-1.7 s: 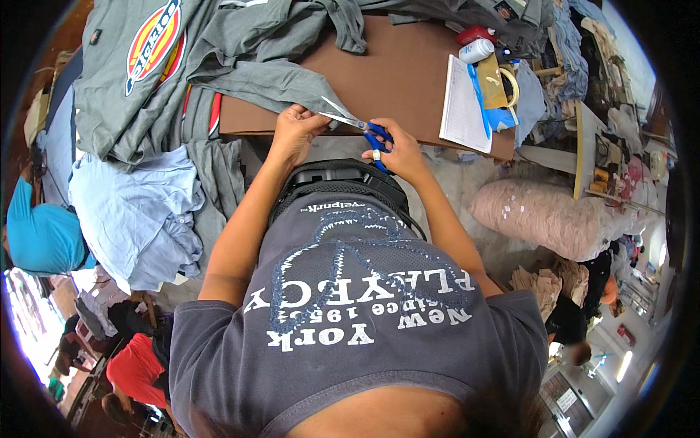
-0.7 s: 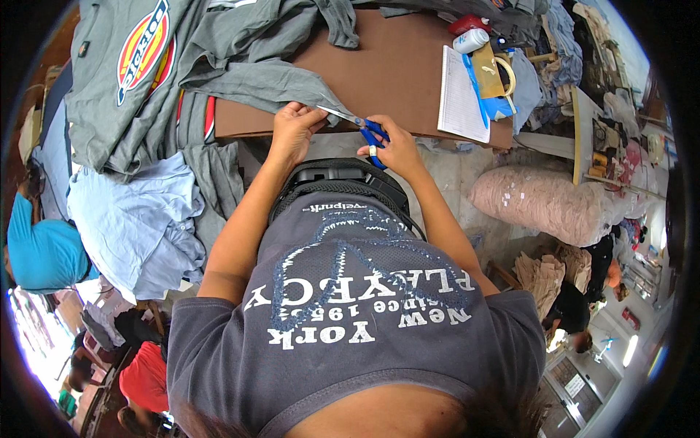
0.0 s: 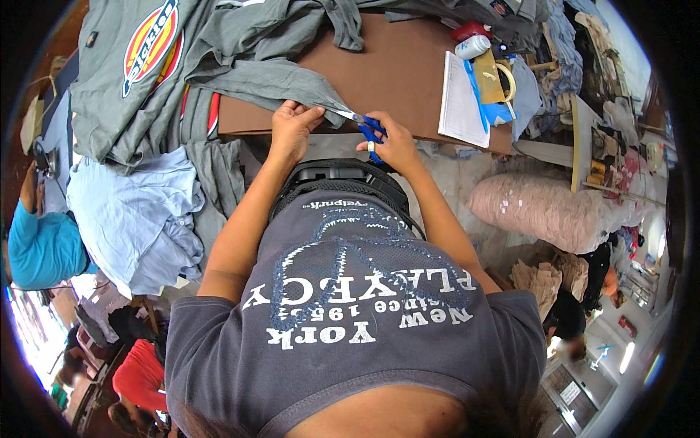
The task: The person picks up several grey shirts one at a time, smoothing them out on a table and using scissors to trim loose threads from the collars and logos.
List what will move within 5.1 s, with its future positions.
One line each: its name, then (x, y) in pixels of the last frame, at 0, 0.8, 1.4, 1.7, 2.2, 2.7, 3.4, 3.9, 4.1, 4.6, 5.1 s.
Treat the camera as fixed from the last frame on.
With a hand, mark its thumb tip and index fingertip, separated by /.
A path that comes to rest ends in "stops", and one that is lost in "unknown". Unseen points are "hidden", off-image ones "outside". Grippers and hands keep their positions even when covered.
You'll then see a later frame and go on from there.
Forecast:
blue-handled scissors: (357, 118) (345, 110) (341, 107) (341, 110) (333, 105) (325, 102) (318, 99) (310, 96) (313, 98) (298, 91) (291, 90)
left hand: (321, 108)/(314, 98) (313, 106)/(306, 98) (305, 104)/(299, 95) (299, 100)/(288, 90) (294, 100)/(275, 88) (288, 99)/(260, 88) (278, 94)/(260, 82) (273, 92)/(255, 81) (264, 90)/(249, 81) stops
right hand: (359, 147)/(372, 119) (351, 139)/(360, 109) (343, 137)/(355, 104) (347, 136)/(356, 109) (338, 133)/(347, 102) (328, 128)/(339, 98) (325, 126)/(335, 98) (315, 122)/(324, 92) (318, 122)/(328, 94) (309, 118)/(319, 89) (300, 115)/(310, 85)

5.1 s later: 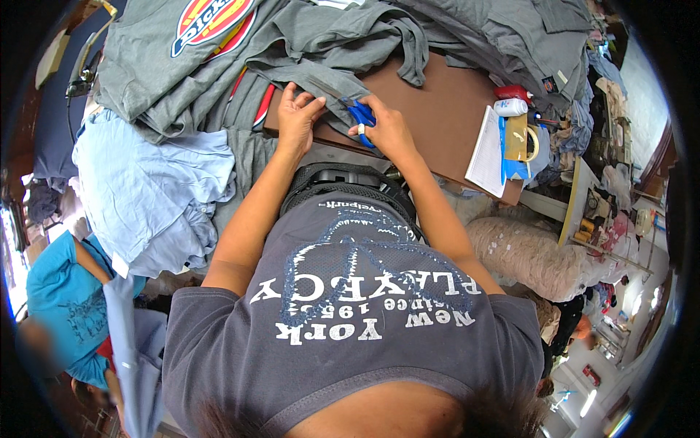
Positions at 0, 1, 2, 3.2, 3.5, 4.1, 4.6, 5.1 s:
blue-handled scissors: (348, 104) (336, 102) (335, 104) (331, 97) (333, 102) (492, 143) (501, 154) (501, 154)
grey long-sleeved Dickies shirt: (330, 53) (329, 53) (329, 54) (329, 53) (330, 52) (360, 62) (390, 89) (414, 107)
left hand: (324, 100)/(300, 81) (309, 96)/(274, 78) (304, 92)/(275, 78) (309, 94)/(275, 79) (310, 96)/(275, 78) (376, 82)/(370, 69) (348, 116)/(363, 102) (443, 268)/(448, 256)
right hand: (351, 131)/(366, 104) (343, 131)/(359, 101) (342, 134)/(357, 107) (335, 126)/(350, 98) (337, 129)/(353, 102) (486, 161)/(496, 149) (420, 132)/(426, 123) (444, 68)/(445, 52)

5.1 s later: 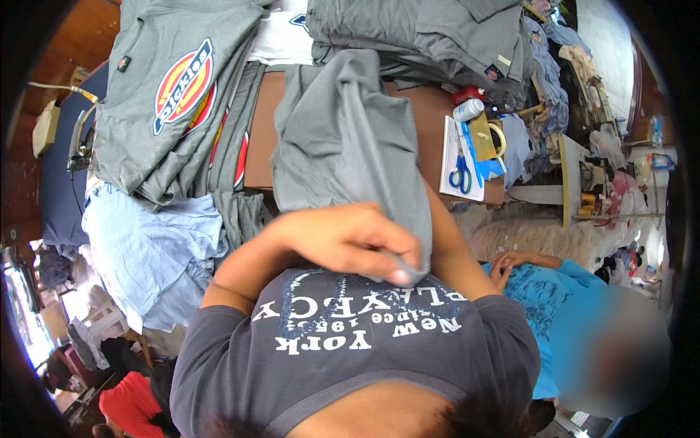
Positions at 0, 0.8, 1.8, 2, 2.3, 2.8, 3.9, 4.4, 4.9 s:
grey long-sleeved Dickies shirt: (348, 142) (353, 100) (347, 164) (387, 148) (359, 161) (318, 194) (336, 119) (448, 263) (448, 274)
left hand: (397, 280)/(404, 268) (323, 137)/(330, 119) (329, 148)/(323, 124) (322, 105)/(346, 111) (273, 101)/(302, 98) (136, 199)/(152, 192) (258, 122)/(267, 109) (327, 118)/(359, 85) (421, 183)/(435, 184)
right hand: (378, 96)/(377, 81) (431, 137)/(424, 120) (408, 162)/(395, 152) (465, 107)/(461, 97) (377, 181)/(377, 170) (495, 189)/(486, 192) (410, 216)/(397, 200) (564, 376)/(574, 357) (522, 336)/(526, 333)

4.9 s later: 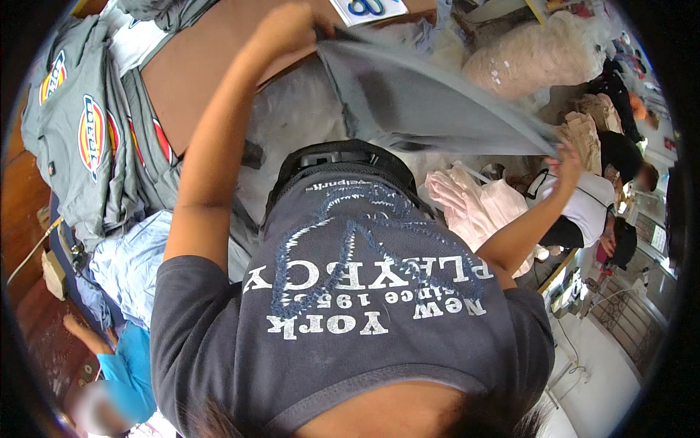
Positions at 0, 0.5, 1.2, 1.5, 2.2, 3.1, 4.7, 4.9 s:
grey long-sleeved Dickies shirt: (421, 104) (426, 86) (268, 18) (65, 90) (239, 66) (220, 58) (226, 53) (226, 52)
left hand: (308, 33)/(327, 26) (256, 50)/(279, 40) unknown
right hand: (560, 144)/(562, 140) (573, 127)/(572, 114) unknown

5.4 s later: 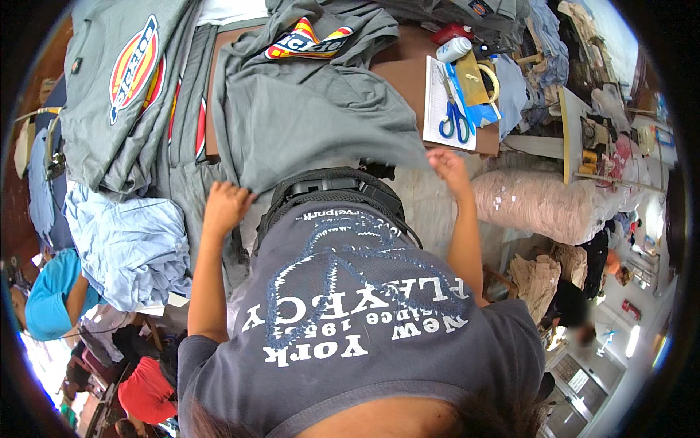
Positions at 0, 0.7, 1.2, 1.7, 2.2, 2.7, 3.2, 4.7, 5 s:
grey long-sleeved Dickies shirt: (317, 93) (319, 88) (325, 99) (330, 96) (322, 101) (314, 110) (298, 118) (314, 157) (312, 133)
left hand: (254, 198)/(244, 198) (229, 119)/(234, 102) (229, 131)/(227, 110) (264, 116)/(254, 94) (244, 90)/(258, 85) (216, 93)/(244, 83) (196, 99)/(221, 77) (169, 172)/(187, 154) (154, 91)/(174, 75)
right hand: (432, 163)/(430, 159) (393, 113)/(395, 92) (410, 127)/(420, 122) (400, 111)/(415, 108) (393, 111)/(395, 109) (379, 111)/(390, 104) (401, 140)/(408, 132) (472, 126)/(445, 122) (481, 64)/(459, 53)

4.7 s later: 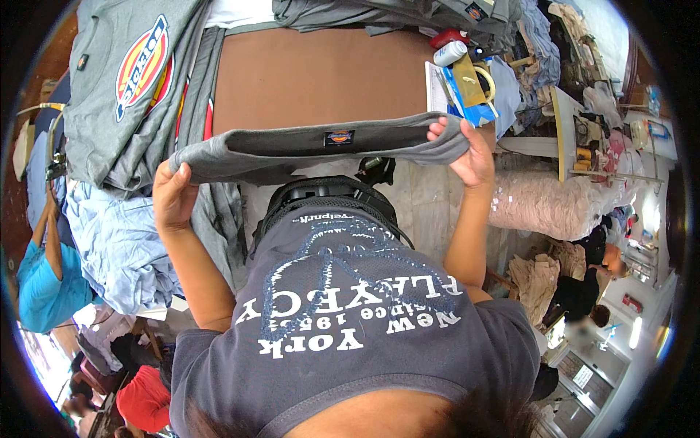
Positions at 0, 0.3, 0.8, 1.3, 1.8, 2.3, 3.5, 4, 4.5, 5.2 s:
grey long-sleeved Dickies shirt: (323, 153) (321, 131) (317, 110) (314, 108) (322, 106) (324, 100) (338, 105) (322, 110) (319, 107) (317, 138)
left hand: (179, 169)/(197, 152) (165, 89)/(184, 74) (235, 44)/(251, 55) (234, 47)/(234, 60) (361, 63)/(367, 48) (356, 61)/(364, 48) (372, 42)/(368, 36) (326, 49)/(328, 34) (247, 71)/(237, 67) (229, 102)/(230, 88)
right hand: (469, 123)/(444, 121) (476, 65)/(455, 55) (416, 44)/(394, 58) (396, 41)/(386, 49) (379, 51)/(375, 59) (396, 167)/(406, 161) (413, 166)/(417, 165) (368, 65)/(377, 48) (387, 51)/(390, 47) (460, 103)/(452, 100)

